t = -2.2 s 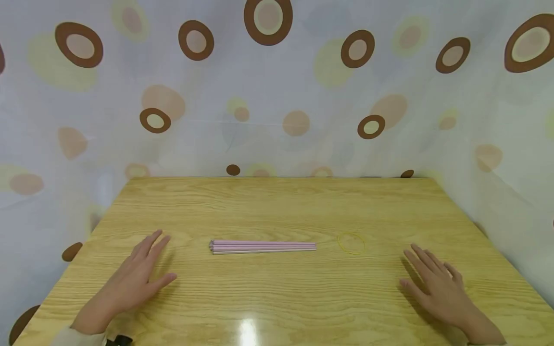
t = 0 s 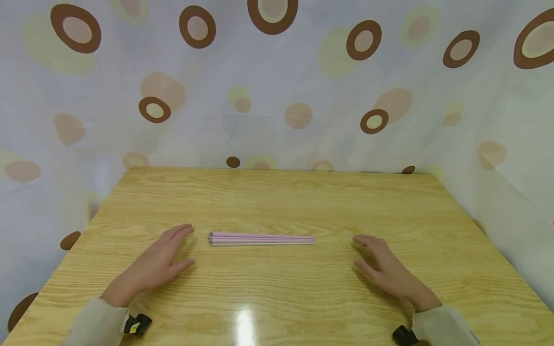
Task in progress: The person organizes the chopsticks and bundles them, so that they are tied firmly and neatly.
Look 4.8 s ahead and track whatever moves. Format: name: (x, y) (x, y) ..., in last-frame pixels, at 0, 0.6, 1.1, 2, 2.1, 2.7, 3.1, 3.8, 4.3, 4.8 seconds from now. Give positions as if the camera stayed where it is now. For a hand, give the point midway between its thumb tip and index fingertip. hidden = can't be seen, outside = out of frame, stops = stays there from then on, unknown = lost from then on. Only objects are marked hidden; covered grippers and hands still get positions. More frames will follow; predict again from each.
left hand: (204, 241) (208, 240) (212, 242) (229, 235) (232, 235) (237, 238) stops
right hand: (357, 246) (349, 243) (341, 243) (323, 238) (322, 239) (315, 239) (309, 238) stops

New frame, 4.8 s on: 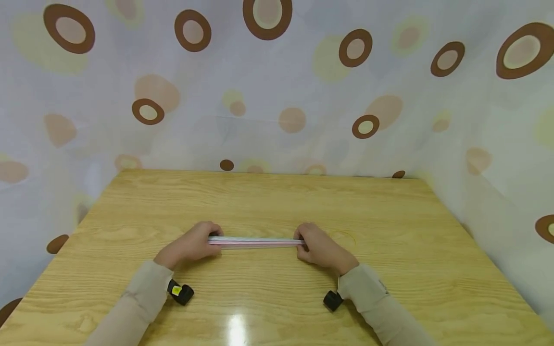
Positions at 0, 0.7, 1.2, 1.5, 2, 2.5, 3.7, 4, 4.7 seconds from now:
bunch of pastel chopsticks: (258, 242) (259, 241) (258, 242) (258, 243) (259, 241) (261, 241) (265, 237) (267, 238) (270, 236)
left hand: (230, 243) (228, 241) (228, 243) (227, 244) (227, 245) (228, 250) (250, 246) stops
right hand: (303, 242) (304, 242) (302, 241) (304, 243) (303, 244) (303, 240) (305, 225) (308, 225) (336, 214)

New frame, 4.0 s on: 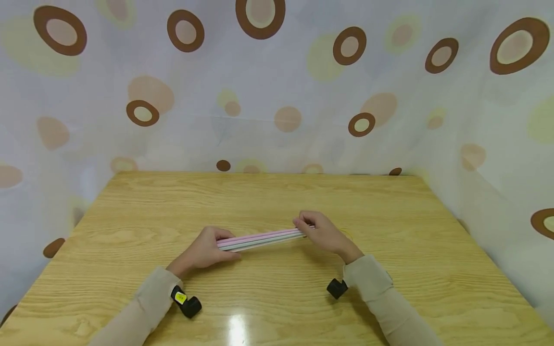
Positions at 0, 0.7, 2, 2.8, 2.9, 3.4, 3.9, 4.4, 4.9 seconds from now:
yellow rubber band: (341, 236) (341, 236) (340, 229) (332, 214) (329, 213) (326, 213) (316, 219) (307, 224) (307, 226)
right hand: (305, 225) (333, 213) (342, 220) (331, 208) (330, 208) (326, 210) (316, 215) (307, 220) (304, 221)

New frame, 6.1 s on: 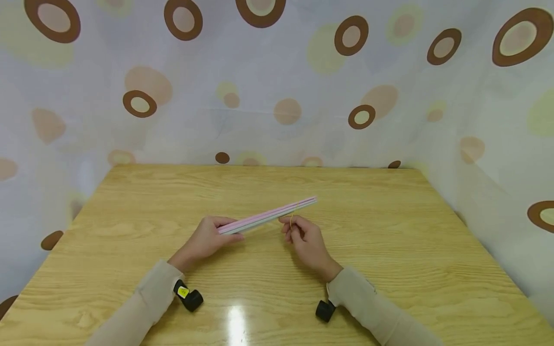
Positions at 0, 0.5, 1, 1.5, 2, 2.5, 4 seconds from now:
yellow rubber band: (291, 222) (287, 219) (296, 221) (303, 220) (297, 222) (308, 219) (308, 213)
right hand: (292, 223) (287, 218) (298, 209) (305, 205) (300, 207) (316, 202) (303, 208)

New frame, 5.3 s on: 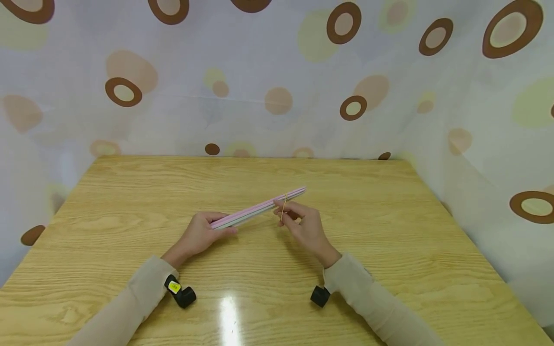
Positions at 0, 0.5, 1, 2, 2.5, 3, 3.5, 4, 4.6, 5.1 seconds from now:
bunch of pastel chopsticks: (258, 209) (258, 205) (259, 204) (260, 209) (261, 211) (262, 213) (264, 218) stops
yellow rubber band: (284, 209) (289, 205) (298, 200) (309, 202) (308, 201) (303, 203) (298, 213) (294, 218) stops
right hand: (283, 207) (295, 195) (299, 192) (308, 189) (305, 192) (304, 202) (307, 209) (300, 214) (300, 213) (294, 215)

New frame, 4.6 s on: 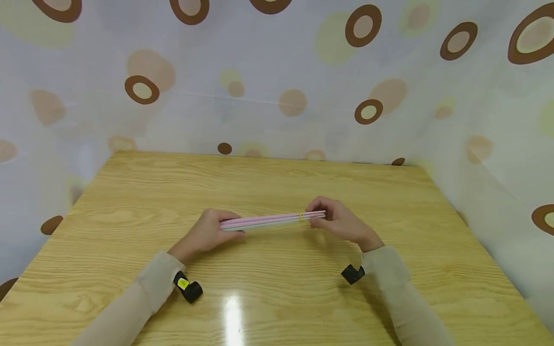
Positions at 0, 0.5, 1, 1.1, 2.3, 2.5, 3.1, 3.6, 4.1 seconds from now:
yellow rubber band: (301, 216) (301, 219) (298, 223) stops
left hand: (254, 228) (254, 226) (254, 230) (254, 231) (258, 234) (259, 233) stops
right hand: (312, 215) (306, 217) (305, 224) (306, 224) (303, 229) (304, 227) (301, 224) (296, 228) (306, 227)

